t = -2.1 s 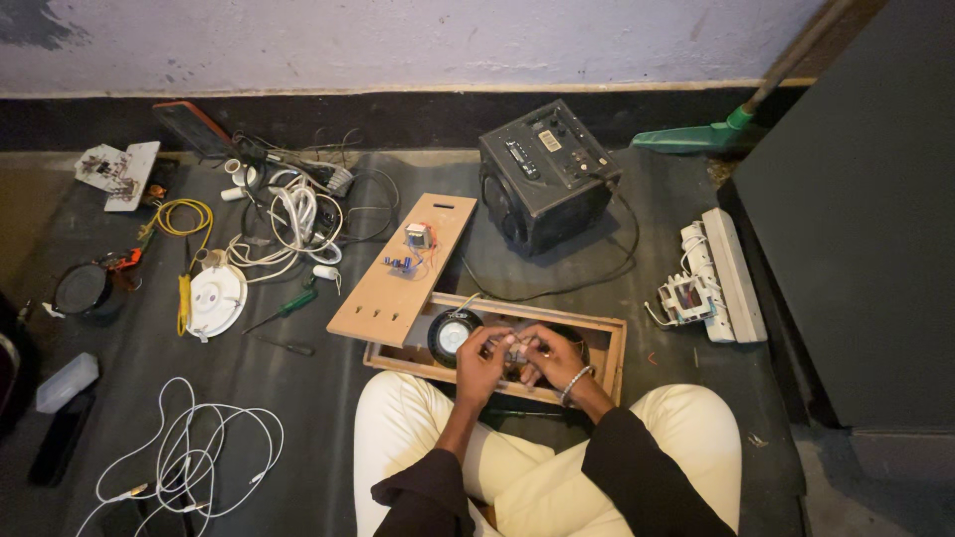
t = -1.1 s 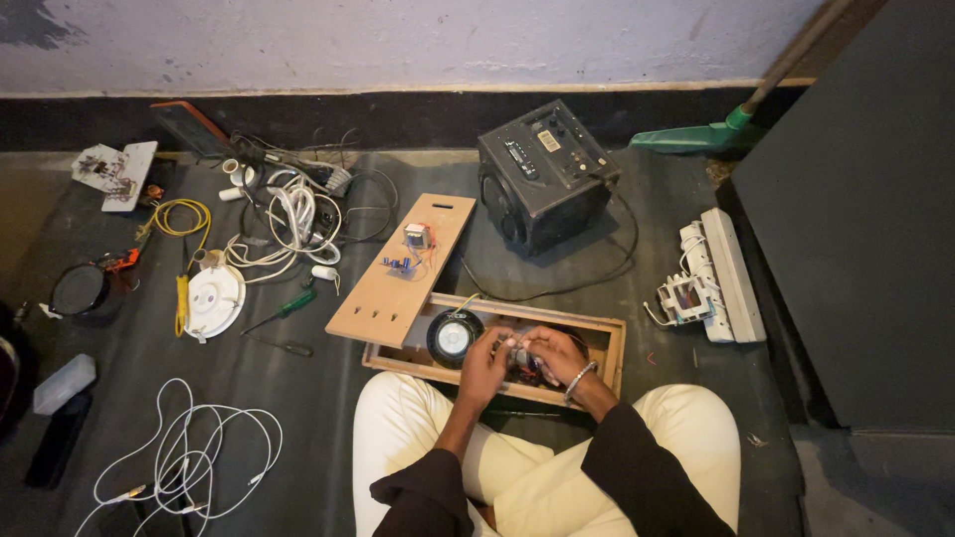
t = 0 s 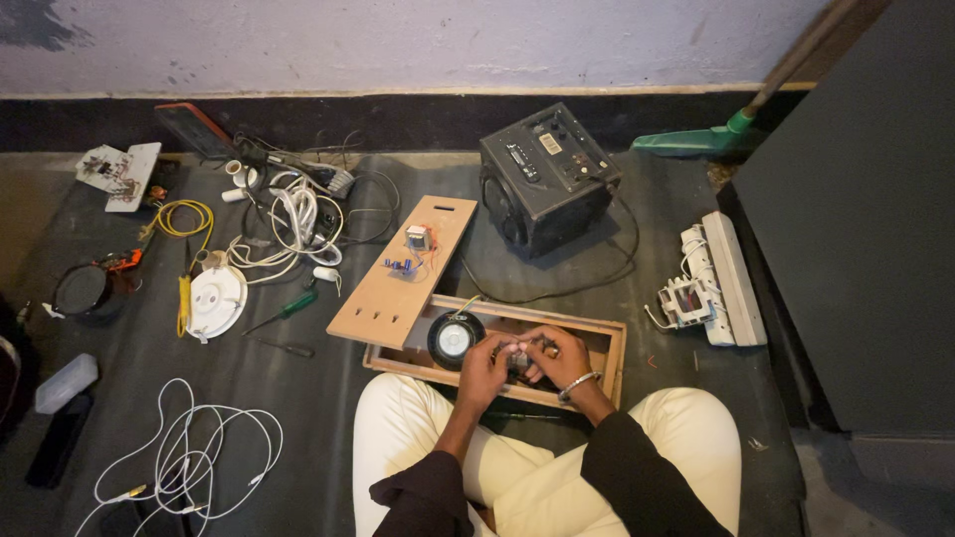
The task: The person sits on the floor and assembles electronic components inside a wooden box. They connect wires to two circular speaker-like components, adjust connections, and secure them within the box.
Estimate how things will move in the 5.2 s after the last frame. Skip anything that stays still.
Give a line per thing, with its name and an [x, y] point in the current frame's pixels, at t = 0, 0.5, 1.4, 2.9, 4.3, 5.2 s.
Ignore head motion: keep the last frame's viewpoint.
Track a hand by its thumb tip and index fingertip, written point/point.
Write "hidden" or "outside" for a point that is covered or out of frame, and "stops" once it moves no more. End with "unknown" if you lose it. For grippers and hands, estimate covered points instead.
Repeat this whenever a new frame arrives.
left hand: [512, 345]/[514, 339] [510, 343]/[510, 340] [509, 344]/[511, 341] [516, 343]/[515, 337] [528, 358]/[521, 342] [521, 350]/[519, 340]
right hand: [524, 347]/[521, 339] [544, 331]/[542, 327] [528, 343]/[525, 339] stops

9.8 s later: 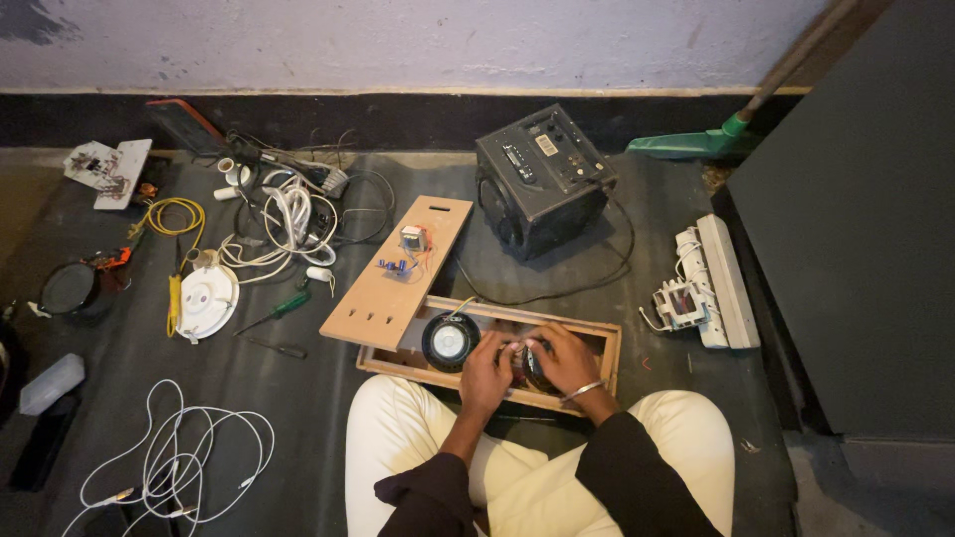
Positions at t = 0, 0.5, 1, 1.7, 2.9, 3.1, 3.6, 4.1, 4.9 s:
thin dark speaker wires: [518, 346] [516, 348] [517, 350] [519, 350] [519, 350] [518, 347] [517, 350] [520, 350] [500, 354]
left hand: [511, 344]/[511, 337] [514, 346]/[513, 340] [509, 345]/[510, 341] [516, 348]/[514, 342] [510, 348]/[510, 342] [512, 347]/[515, 341] [513, 347]/[514, 342] [512, 352]/[515, 344] [445, 336]/[447, 328]

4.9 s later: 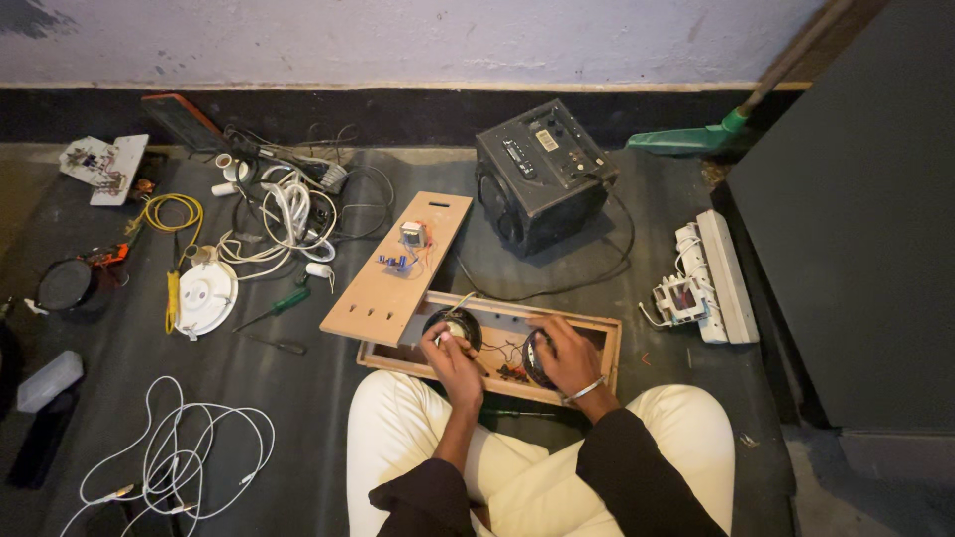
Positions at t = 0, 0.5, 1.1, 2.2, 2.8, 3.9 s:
short pale yellow wire: [461, 301] [461, 301] [460, 303] [517, 316] [557, 315] [564, 313]
left hand: [445, 333]/[447, 325] [446, 341]/[443, 325] [455, 318]/[443, 309] [501, 359]/[509, 342] [455, 337]/[452, 318] [485, 357]/[491, 340]
right hand: [536, 335]/[529, 320] [517, 361]/[512, 341] [519, 361]/[519, 350] [518, 345]/[522, 333] [547, 337]/[549, 328] [555, 327]/[558, 322]

